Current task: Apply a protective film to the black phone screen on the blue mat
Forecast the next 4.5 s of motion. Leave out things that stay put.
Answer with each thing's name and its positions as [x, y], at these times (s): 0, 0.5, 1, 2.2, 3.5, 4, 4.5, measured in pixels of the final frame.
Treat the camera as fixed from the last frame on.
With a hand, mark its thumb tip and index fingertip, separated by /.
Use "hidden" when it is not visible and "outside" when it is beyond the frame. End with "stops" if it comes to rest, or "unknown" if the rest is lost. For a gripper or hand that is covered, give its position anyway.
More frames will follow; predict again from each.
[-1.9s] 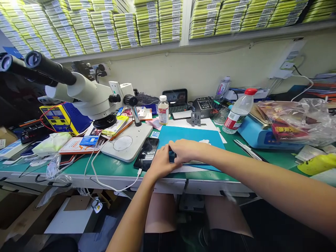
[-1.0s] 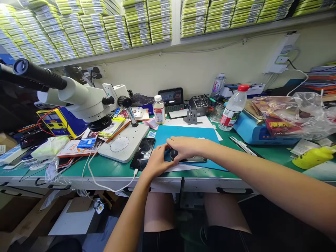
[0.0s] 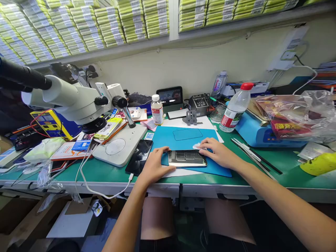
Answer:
white cleaning wipe: [198, 146] [182, 162] [173, 154] [175, 151] [176, 160] [175, 158] [175, 158]
left hand: [174, 167]/[169, 148] [173, 166]/[170, 148] [172, 165]/[170, 148] [170, 166]/[171, 149] [167, 159]/[174, 157] [162, 156]/[172, 155] [160, 157]/[170, 157]
right hand: [200, 150]/[196, 149] [177, 190]/[179, 164] [160, 188]/[168, 156] [157, 180]/[169, 152] [161, 190]/[169, 161] [161, 183]/[169, 158] [161, 182]/[169, 159]

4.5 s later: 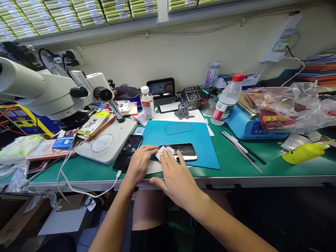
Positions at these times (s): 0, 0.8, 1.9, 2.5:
white cleaning wipe: [164, 152] [164, 151] [167, 153] [166, 142]
left hand: [148, 152]/[159, 151] [150, 150]/[159, 146] [158, 154]/[161, 142] [161, 155]/[165, 145]
right hand: [149, 177]/[159, 154] [150, 176]/[158, 152] [156, 180]/[161, 154] [153, 170]/[157, 149]

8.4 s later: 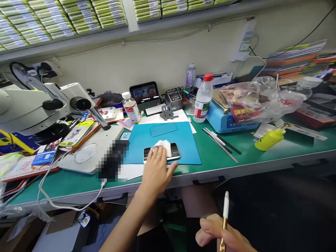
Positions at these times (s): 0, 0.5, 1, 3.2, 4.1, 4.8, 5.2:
clear screen protector with black border: [164, 130] [164, 130] [164, 130] [164, 130] [182, 123] [210, 167] [211, 178]
white cleaning wipe: [163, 147] [148, 148] [152, 148] [150, 150] [163, 147] [154, 149] [160, 155]
cigarette in a gold holder: hidden hidden [250, 207] [282, 77] stops
left hand: [176, 161]/[166, 148] [163, 160]/[153, 148] [162, 161]/[156, 148] [165, 162]/[155, 148] [183, 160]/[168, 145] [169, 162]/[158, 149] [159, 158]/[163, 159]

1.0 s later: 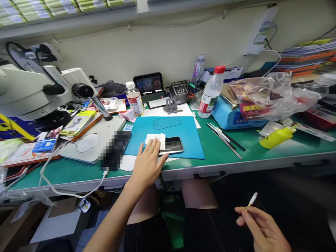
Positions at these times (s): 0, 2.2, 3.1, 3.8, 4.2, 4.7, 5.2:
clear screen protector with black border: [167, 122] [167, 122] [188, 118] [215, 163] [216, 174] [214, 168] [196, 150]
white cleaning wipe: [155, 141] [154, 143] [167, 141] [158, 143] [164, 149] [158, 134] [153, 134]
cigarette in a gold holder: [251, 202] [301, 72] stops
left hand: [165, 154]/[160, 142] [168, 155]/[159, 142] [187, 154]/[172, 139] [172, 156]/[162, 143] [163, 152]/[167, 153] [158, 135]/[157, 138] [193, 174]/[180, 148]

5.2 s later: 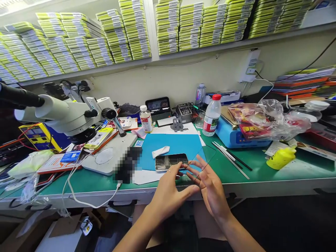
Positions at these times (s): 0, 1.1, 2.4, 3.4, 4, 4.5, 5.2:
clear screen protector with black border: [200, 167] [176, 163] [171, 159] stops
left hand: [197, 188]/[185, 164] [168, 174]/[164, 158] [164, 169]/[161, 153] [164, 168]/[160, 154] [164, 169]/[160, 155] [165, 171]/[159, 154] [166, 168]/[165, 153]
right hand: [201, 169]/[196, 156] [190, 170]/[188, 161] [182, 166]/[180, 150] [181, 167]/[180, 153] [183, 166]/[181, 155] [182, 165]/[182, 153] [183, 154]/[179, 160]

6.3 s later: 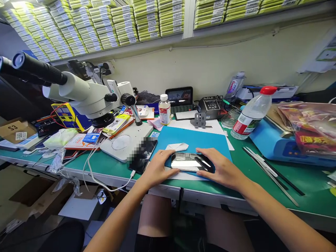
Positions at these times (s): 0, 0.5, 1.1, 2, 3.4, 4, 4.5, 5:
clear screen protector with black border: [190, 160] [190, 160] [191, 161] [190, 161] [193, 153] [191, 161] stops
left hand: [177, 169]/[177, 151] [177, 169]/[177, 151] [178, 169]/[177, 152] [174, 168]/[174, 151] [179, 151]/[181, 157] [176, 170]/[181, 162] [179, 169]/[181, 152] [178, 169]/[180, 154]
right hand: [198, 171]/[194, 149] [200, 172]/[198, 147] [206, 171]/[202, 150] [206, 170]/[201, 150] [210, 160]/[206, 145] [207, 171]/[204, 161] [206, 171]/[203, 151] [206, 173]/[200, 158]

